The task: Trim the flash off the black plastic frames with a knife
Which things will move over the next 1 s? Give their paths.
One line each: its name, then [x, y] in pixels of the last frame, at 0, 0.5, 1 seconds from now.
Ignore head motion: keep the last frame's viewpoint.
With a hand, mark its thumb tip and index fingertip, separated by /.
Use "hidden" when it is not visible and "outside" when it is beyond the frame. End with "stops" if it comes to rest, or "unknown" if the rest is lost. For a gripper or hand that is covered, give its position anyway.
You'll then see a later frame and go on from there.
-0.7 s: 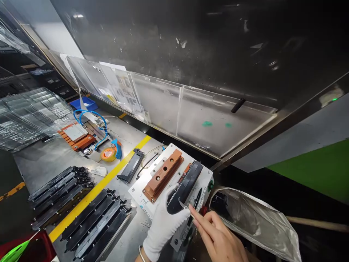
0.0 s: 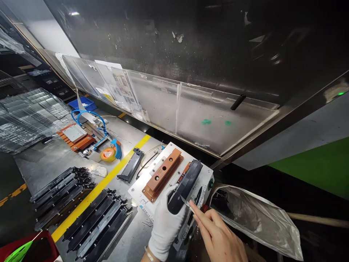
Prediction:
metal utility knife: [189, 205] [198, 206] [198, 184]
left hand: [184, 200]/[178, 187] [174, 217]/[181, 210] [194, 183]/[193, 167]
right hand: [197, 220]/[189, 201] [206, 218]/[198, 200] [206, 194]/[200, 181]

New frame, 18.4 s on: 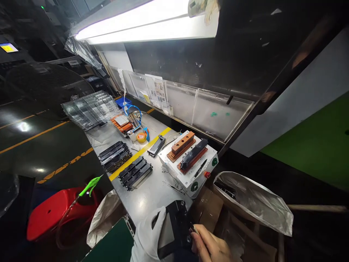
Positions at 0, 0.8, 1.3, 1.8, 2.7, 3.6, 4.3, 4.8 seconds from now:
metal utility knife: [198, 221] [197, 239] [190, 239] [188, 244] [198, 220] [195, 249] [198, 254] [202, 254]
black plastic frame: [174, 230] [174, 226] [152, 218] [152, 220] [153, 225] [154, 224] stops
left hand: [168, 233]/[165, 209] [171, 228]/[166, 206] [146, 226]/[165, 198] [146, 221]/[166, 200] [156, 238]/[168, 208] [159, 238]/[168, 208] [163, 238]/[170, 207] [158, 236]/[170, 205]

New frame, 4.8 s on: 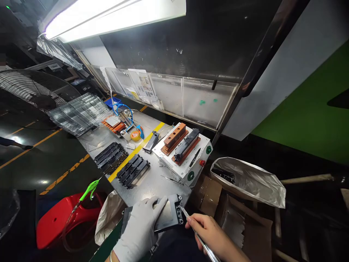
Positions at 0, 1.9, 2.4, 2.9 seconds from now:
black plastic frame: [153, 216] hidden [166, 211] [168, 211]

